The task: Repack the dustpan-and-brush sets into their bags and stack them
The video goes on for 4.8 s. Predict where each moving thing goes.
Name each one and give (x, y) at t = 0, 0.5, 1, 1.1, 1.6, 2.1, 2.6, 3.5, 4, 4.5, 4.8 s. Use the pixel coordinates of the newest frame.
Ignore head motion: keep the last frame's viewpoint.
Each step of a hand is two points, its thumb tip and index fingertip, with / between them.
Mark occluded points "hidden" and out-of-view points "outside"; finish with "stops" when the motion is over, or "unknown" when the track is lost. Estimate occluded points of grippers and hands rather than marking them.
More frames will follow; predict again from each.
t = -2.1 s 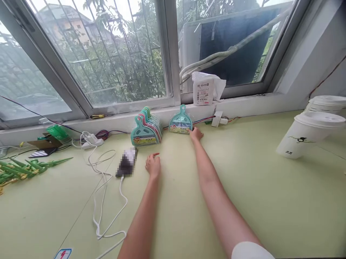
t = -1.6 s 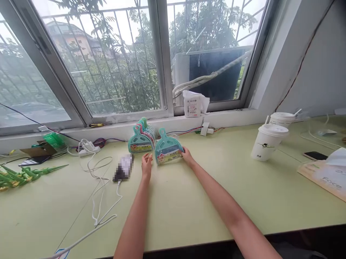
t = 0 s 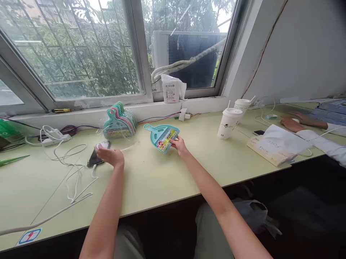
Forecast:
teal dustpan: (163, 135) (149, 144) (155, 149) (159, 151) (163, 151) (158, 149) (149, 149) (153, 154) (169, 152) (168, 152) (169, 149)
teal hand brush with blue bristles: (162, 135) (148, 145) (155, 150) (156, 152) (158, 151) (158, 149) (172, 147) (178, 149) (168, 154) (167, 154) (164, 152)
clear plastic bag: (120, 144) (115, 151) stops
colorful paper label card: (168, 140) (161, 148) (196, 139) stops
left hand: (114, 150)/(101, 144) (142, 143)/(142, 144) (147, 143)/(149, 147) (151, 144)/(152, 149) (153, 144)/(156, 144) (150, 146)/(153, 140) (135, 146)/(137, 147) (139, 150)/(139, 153) (151, 154)/(153, 148) (148, 155)/(153, 155) (153, 147)/(150, 139)
right hand: (168, 139)/(171, 136) (160, 146)/(161, 149) (166, 140)/(164, 142) (160, 144)/(158, 145) (162, 140)/(161, 144) (163, 139)/(162, 143) (176, 137)/(176, 140) (175, 142)/(177, 142) (162, 152)/(163, 150) (159, 153)/(161, 152) (160, 146)/(162, 145)

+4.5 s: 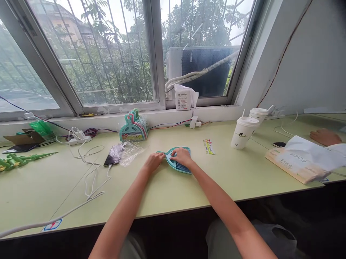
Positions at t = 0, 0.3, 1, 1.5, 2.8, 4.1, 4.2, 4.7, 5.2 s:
teal dustpan: (179, 158) (180, 155) (155, 145) (157, 147) (166, 146) (170, 151) (170, 150) (169, 144) (170, 141)
teal hand brush with blue bristles: (178, 160) (175, 158) (154, 145) (157, 147) (165, 145) (169, 150) (169, 149) (168, 143) (169, 140)
clear plastic bag: (130, 153) (130, 153) (130, 153) (130, 153) (130, 153) (147, 147) (147, 145) (153, 137) (163, 139)
colorful paper label card: (209, 146) (209, 146) (198, 148) (185, 149) (170, 150) (173, 151) (173, 151) (173, 146) (173, 146)
left hand: (160, 159)/(165, 160) (165, 151)/(162, 143) (149, 148)/(148, 146) (152, 148)/(150, 147) (159, 146)/(159, 143) (153, 152)/(156, 147) (156, 152)/(159, 147) (146, 141)/(146, 141) (165, 148)/(165, 145)
right hand: (171, 158)/(172, 157) (172, 151)/(174, 150) (195, 149)/(188, 147) (184, 150)/(183, 147) (172, 149)/(172, 147) (175, 151)/(176, 149) (175, 151)/(176, 148) (175, 146)/(175, 145) (175, 146)/(177, 145)

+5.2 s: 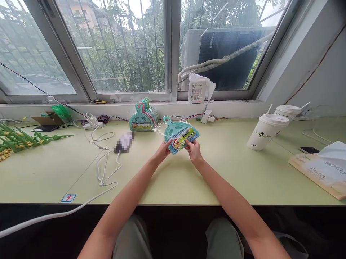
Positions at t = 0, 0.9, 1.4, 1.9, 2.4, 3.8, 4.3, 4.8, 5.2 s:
teal dustpan: (180, 133) (182, 130) (182, 135) (183, 136) (178, 133) (179, 132) (177, 133) (171, 134) (174, 138)
teal hand brush with blue bristles: (178, 132) (181, 130) (181, 135) (182, 135) (177, 132) (178, 131) (176, 132) (170, 133) (174, 138)
clear plastic bag: (173, 130) (180, 128) (181, 133) (182, 133) (178, 131) (179, 131) (176, 134) (170, 135) (174, 140)
colorful paper label card: (183, 138) (185, 136) (184, 142) (185, 142) (181, 139) (182, 138) (179, 138) (173, 139) (175, 144)
left hand: (174, 140)/(174, 137) (179, 142)/(179, 136) (179, 145)/(179, 139) (180, 146)/(180, 138) (176, 142)/(174, 136) (174, 141)/(175, 136) (171, 141)/(171, 137) (164, 141)/(165, 138) (170, 146)/(171, 142)
right hand: (185, 139)/(186, 138) (188, 137)/(189, 135) (194, 136)/(194, 137) (197, 134)/(196, 137) (183, 141)/(186, 137) (182, 142)/(188, 135) (181, 145)/(184, 139) (188, 143)/(187, 136) (188, 140)/(187, 141)

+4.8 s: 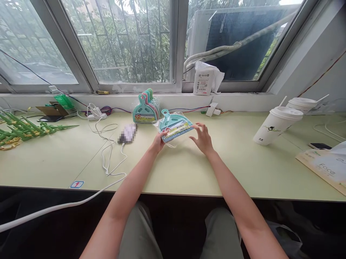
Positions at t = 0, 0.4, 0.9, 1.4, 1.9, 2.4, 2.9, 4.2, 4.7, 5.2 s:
teal dustpan: (175, 125) (178, 130) (184, 129) (174, 125) (152, 120) (140, 114) stops
teal hand brush with blue bristles: (174, 124) (178, 129) (183, 128) (174, 124) (152, 119) (140, 113) stops
clear plastic bag: (174, 127) (178, 131) (183, 130) (175, 125) (152, 120) (140, 115) stops
colorful paper label card: (176, 130) (179, 135) (185, 136) (174, 133) (153, 126) (141, 120) stops
left hand: (167, 132)/(168, 129) (173, 138)/(174, 133) (176, 135)/(179, 131) (164, 133)/(162, 125) (139, 129)/(139, 128) (144, 129)/(147, 128) (148, 131)/(151, 130) (157, 132)/(158, 133) (153, 129)/(156, 129) (149, 127)/(151, 127)
right hand: (191, 135)/(191, 128) (191, 132)/(191, 133) (194, 131)/(198, 125) (181, 138)/(186, 130) (163, 130)/(164, 127) (152, 123)/(154, 118) (150, 121)/(154, 116) (171, 137)/(170, 139) (171, 138)/(169, 140) (154, 122)/(155, 118)

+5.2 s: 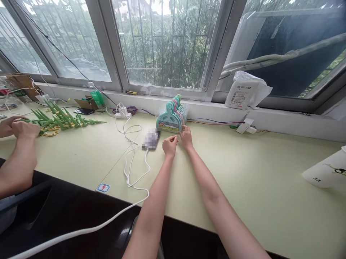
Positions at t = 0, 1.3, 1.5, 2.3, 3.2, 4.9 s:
teal dustpan: (169, 120) (205, 150) (202, 151) (208, 141) (221, 143) (211, 161)
teal hand brush with blue bristles: (169, 119) (205, 148) (201, 149) (206, 141) (219, 141) hidden
clear plastic bag: (169, 121) (206, 153) (203, 154) (209, 145) (181, 134) (184, 154)
colorful paper label card: (169, 127) (205, 158) (203, 158) (215, 151) (225, 150) (278, 175)
left hand: (176, 137)/(177, 137) (193, 142)/(193, 145) (190, 142)/(190, 146) (196, 149)/(195, 141) (168, 138)/(159, 133) (200, 151)/(199, 154)
right hand: (180, 131)/(181, 126) (220, 149)/(218, 150) (213, 150)/(214, 147) (217, 146)/(214, 149) (223, 148)/(224, 149) unknown

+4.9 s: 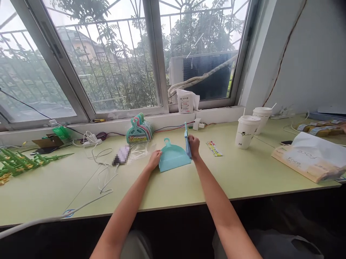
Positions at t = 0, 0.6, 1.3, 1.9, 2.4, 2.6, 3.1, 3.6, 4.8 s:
teal dustpan: (173, 156) (171, 157) (166, 159) (183, 161) (182, 161) (180, 160) (180, 156) (178, 153) (166, 149)
teal hand brush with blue bristles: hidden (198, 155) (182, 153) (181, 163) (181, 163) (180, 163) (181, 158) (178, 155) (166, 150)
colorful paper label card: (214, 148) (214, 148) (214, 148) (214, 148) (214, 148) (214, 148) (214, 148) (214, 148) (196, 147)
left hand: (164, 151)/(165, 155) (159, 150)/(161, 155) (157, 154)/(156, 157) (173, 157)/(170, 164) (165, 157)/(168, 153) (163, 158)/(168, 157) (166, 158)/(171, 157) (166, 158)/(171, 157) (158, 148)/(161, 147)

